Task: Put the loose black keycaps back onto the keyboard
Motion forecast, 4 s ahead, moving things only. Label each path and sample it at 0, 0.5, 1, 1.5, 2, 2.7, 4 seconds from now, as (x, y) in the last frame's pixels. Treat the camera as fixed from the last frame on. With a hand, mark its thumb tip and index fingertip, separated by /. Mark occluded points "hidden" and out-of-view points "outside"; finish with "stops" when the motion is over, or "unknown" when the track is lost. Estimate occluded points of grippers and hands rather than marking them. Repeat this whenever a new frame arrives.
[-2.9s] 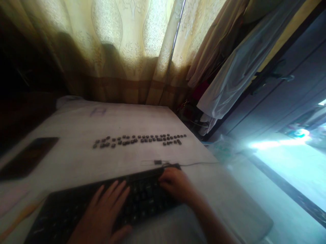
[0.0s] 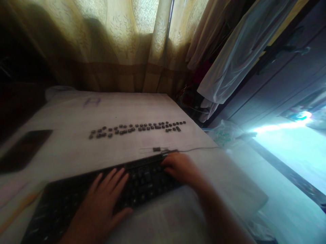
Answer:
black keyboard: (111, 192) (111, 192) (111, 192) (111, 192) (112, 193) (120, 189) (114, 208)
left hand: (131, 208)/(129, 176) (130, 208)/(129, 176) (131, 208)/(129, 176) (131, 207)/(129, 176) (130, 207)/(129, 176) (126, 209)/(124, 178) (127, 236)/(135, 220)
right hand: (166, 168)/(162, 167) (164, 168)/(161, 167) (166, 168)/(162, 167) (165, 168)/(161, 167) (174, 154)/(170, 153) (178, 148)/(175, 148) (179, 165)/(175, 166)

